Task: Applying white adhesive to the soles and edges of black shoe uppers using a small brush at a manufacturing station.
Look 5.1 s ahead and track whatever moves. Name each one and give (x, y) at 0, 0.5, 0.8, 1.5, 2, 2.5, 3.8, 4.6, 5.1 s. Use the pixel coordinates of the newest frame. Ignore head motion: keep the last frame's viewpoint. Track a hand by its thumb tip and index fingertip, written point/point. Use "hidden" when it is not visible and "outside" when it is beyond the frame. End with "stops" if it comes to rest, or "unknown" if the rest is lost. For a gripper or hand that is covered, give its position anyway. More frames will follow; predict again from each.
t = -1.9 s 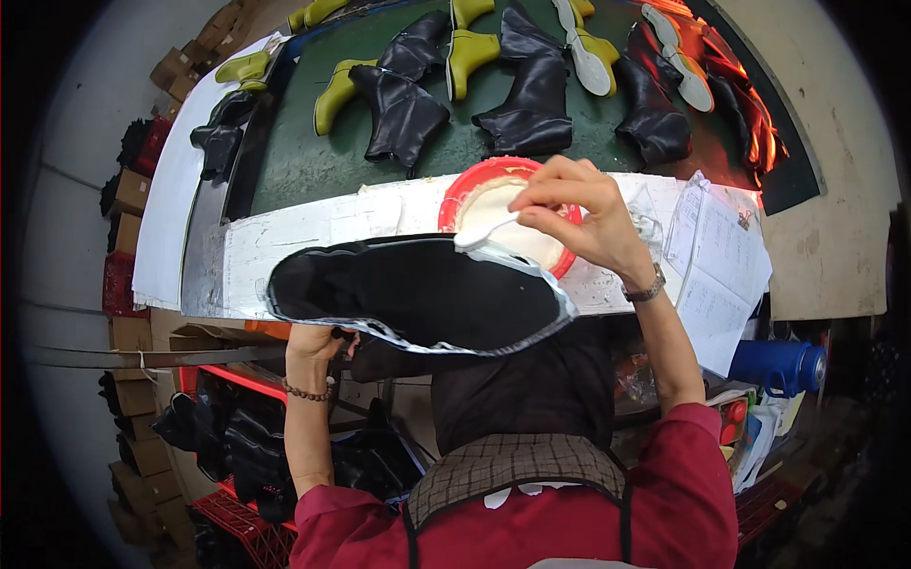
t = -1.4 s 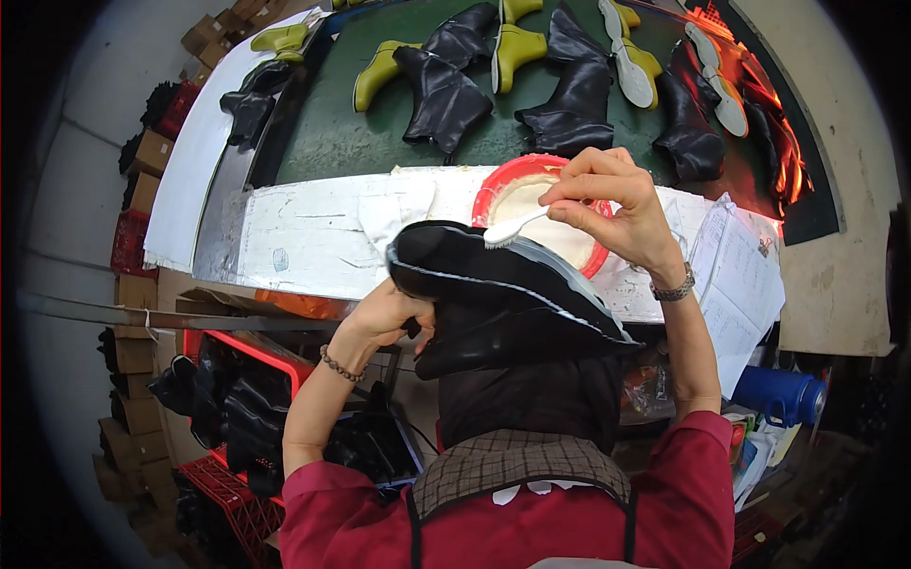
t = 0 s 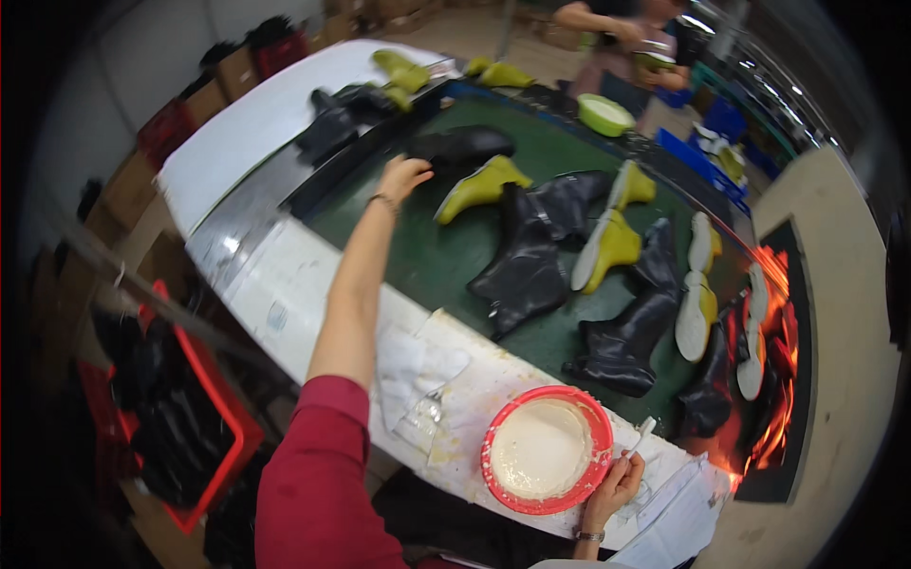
small white glue brush: (638, 441) (642, 424) (637, 423) (634, 425) (587, 444) (592, 471) (578, 450) (602, 462) (590, 442)
black shoe upper: hidden (135, 395) (148, 364) (168, 410) (322, 396) (393, 382) (415, 406) (417, 372) (497, 467)
left hand: (426, 161)/(424, 156) (301, 309)/(313, 283) (148, 354)/(130, 355) (154, 418)/(139, 416) (309, 359)/(301, 305) (419, 356)/(415, 288) (423, 309)/(409, 278) (353, 403)/(382, 354) (414, 475)/(438, 460)
right hand: (625, 459)/(622, 455) (634, 443)/(633, 435) (629, 442)/(631, 431) (623, 447)/(624, 436) (603, 459)/(601, 448) (601, 487)/(611, 476) (588, 465)/(594, 456) (605, 483)/(610, 477) (594, 459)/(603, 450)

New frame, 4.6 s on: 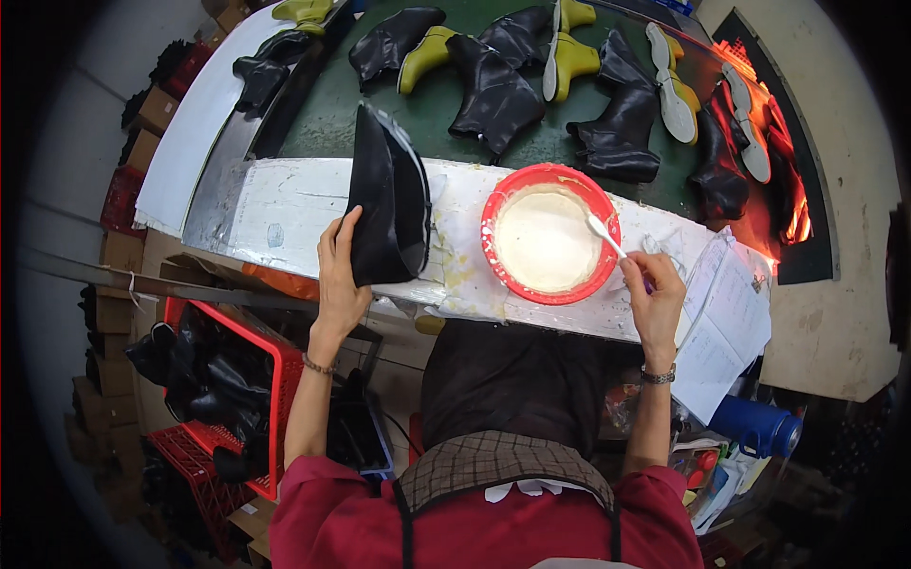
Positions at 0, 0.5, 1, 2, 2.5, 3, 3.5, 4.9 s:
small white glue brush: (612, 242) (578, 205) (541, 259) (536, 221) (560, 223) (498, 228) (647, 191) (646, 229)
black shoe upper: (387, 199) (473, 233) (455, 154) (429, 256) (447, 266) (508, 318) (345, 180) (385, 107)
left hand: (359, 276)/(359, 209) (427, 305)/(425, 254) (442, 232)/(411, 172) (347, 315)/(378, 278) (364, 321)/(388, 278) (415, 344)/(444, 329) (320, 251)/(323, 239) (387, 77)/(392, 60)
right hand: (625, 263)/(628, 256) (590, 222)/(595, 210) (566, 273)/(571, 253) (581, 228)/(581, 212) (587, 231)/(583, 215) (530, 222)/(524, 207) (647, 209)/(639, 211) (644, 247)/(640, 244)

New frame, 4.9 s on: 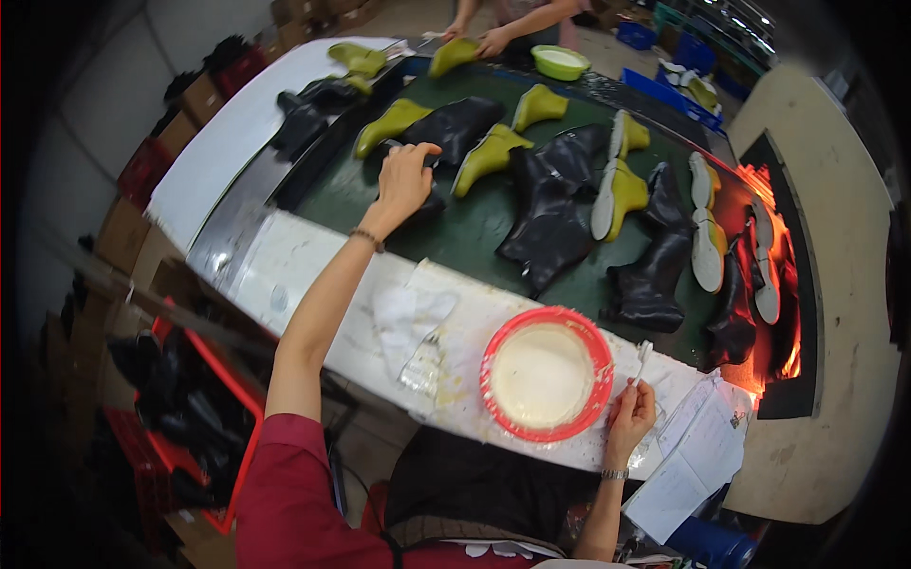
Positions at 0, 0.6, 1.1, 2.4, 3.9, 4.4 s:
small white glue brush: (639, 370) (635, 387) (627, 371) (626, 368) (545, 416) (550, 395)
black shoe upper: (416, 196) (413, 212) (404, 197) (468, 255) stops
black shoe upper: hidden hidden hidden (310, 304) (448, 394) (420, 355)
left hand: (425, 169)/(433, 152) (434, 150)/(413, 116) (400, 199)/(380, 186) (275, 331)/(270, 296) (434, 369)/(432, 357) (409, 309)/(406, 298)
right hand: (633, 387)/(631, 383) (624, 402)/(625, 398) (615, 389)/(615, 382) (638, 382)/(636, 369) (570, 423)/(577, 412) (506, 422)/(517, 404)

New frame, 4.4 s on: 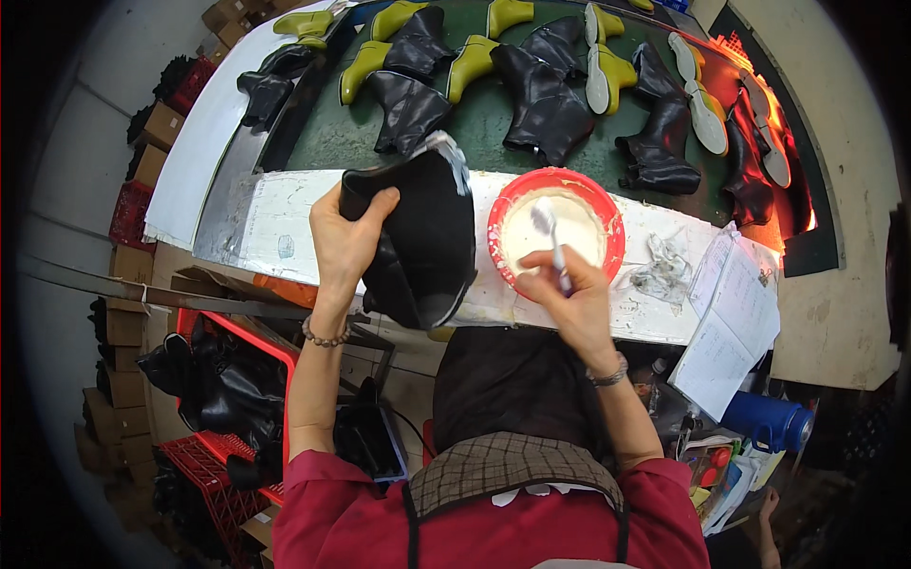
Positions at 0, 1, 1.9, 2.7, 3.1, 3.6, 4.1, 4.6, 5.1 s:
small white glue brush: (554, 245) (482, 255) (604, 240) (562, 245) (598, 208) (530, 311) (589, 245) (578, 242) (555, 222)
black shoe upper: (416, 235) (454, 201) (420, 216) (460, 205) (468, 187) (475, 179) (408, 207) (412, 254) (482, 284)
left hand: (393, 192)/(389, 184) (457, 285)/(391, 183) (377, 253)/(362, 231) (391, 238)/(364, 217) (406, 218)/(368, 193) (421, 219)/(376, 183) (336, 224)/(327, 198) (359, 244)/(365, 233) (428, 271)/(439, 255)
right hand: (517, 283)/(524, 263) (452, 282)/(456, 268) (617, 254)/(620, 245) (585, 261)/(589, 240) (615, 231)/(625, 208) (559, 323)/(560, 300) (599, 249)/(609, 248) (599, 254)/(599, 237) (591, 226)/(588, 212)

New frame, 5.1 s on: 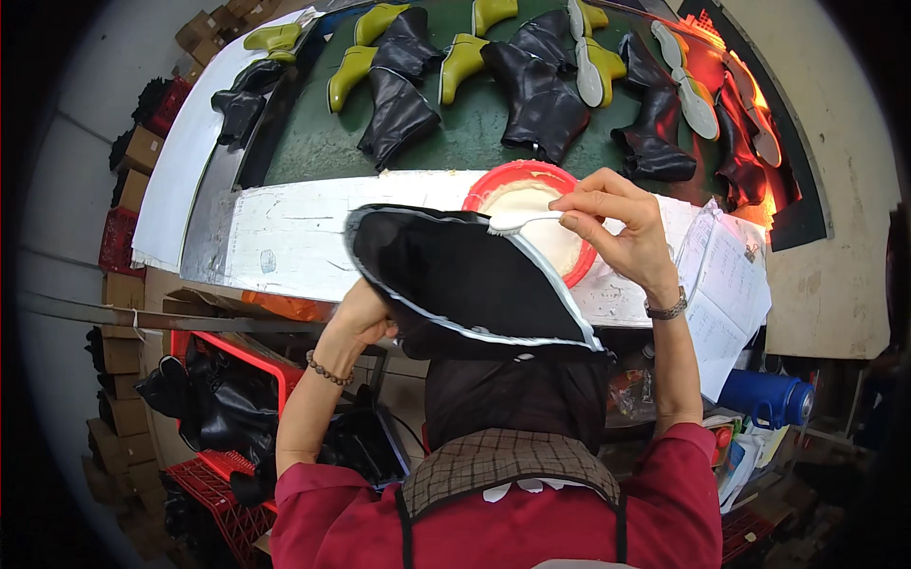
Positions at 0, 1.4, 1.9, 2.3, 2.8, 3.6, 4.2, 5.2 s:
small white glue brush: (530, 218) (531, 127) (621, 208) (602, 233) (609, 255) (665, 238) (680, 223) (642, 192)
black shoe upper: (463, 284) (420, 244) (313, 200) (271, 143) (318, 70) (331, 70) stops
left hand: (409, 275)/(419, 258) (389, 302)/(392, 279) (314, 259)/(311, 242) (282, 184)/(274, 172) (316, 93)/(311, 91) (316, 125)/(309, 103) (353, 280)/(353, 267) (236, 401)/(211, 417)
right hand: (566, 218)/(563, 204) (485, 252)/(542, 129) (604, 228)/(613, 201) (599, 246)/(608, 226) (603, 262)/(617, 243) (655, 259)/(669, 251) (675, 235)/(684, 236) (623, 215)/(622, 206)

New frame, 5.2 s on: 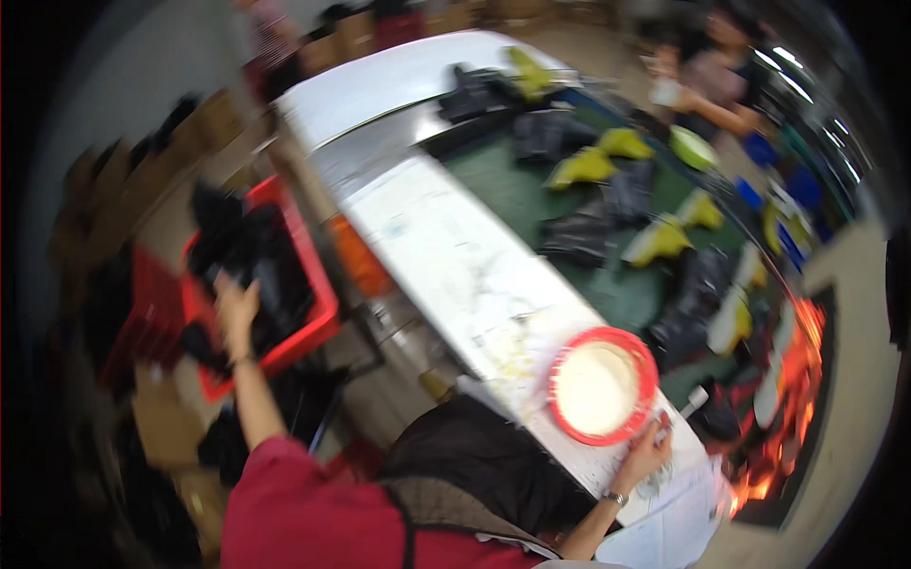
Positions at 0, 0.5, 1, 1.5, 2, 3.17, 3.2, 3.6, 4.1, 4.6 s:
small white glue brush: (680, 415) (676, 419) (637, 376) (621, 379) (638, 382) (621, 397) (615, 395) (612, 393) (629, 432) (634, 428)
black shoe upper: (245, 263) (230, 242) (529, 420) (512, 438) (474, 388) (524, 380) (527, 376) (531, 297) (491, 282) (501, 276)
left hand: (254, 281)/(220, 267) (220, 268)/(190, 254) (477, 411)/(514, 403) (463, 437)/(539, 403) (495, 389)/(500, 368) (546, 365)/(542, 354) (549, 352)/(544, 345) (524, 259)/(518, 254) (481, 302)/(481, 232) (434, 308)/(477, 260)
right hand: (656, 422)/(660, 415) (655, 422)/(654, 414) (605, 404)/(630, 362) (579, 402)/(586, 411) (631, 406)/(644, 395) (626, 414)/(636, 405) (625, 413)/(636, 405) (619, 408)/(629, 400) (633, 436)/(636, 435) (639, 438)/(639, 436)

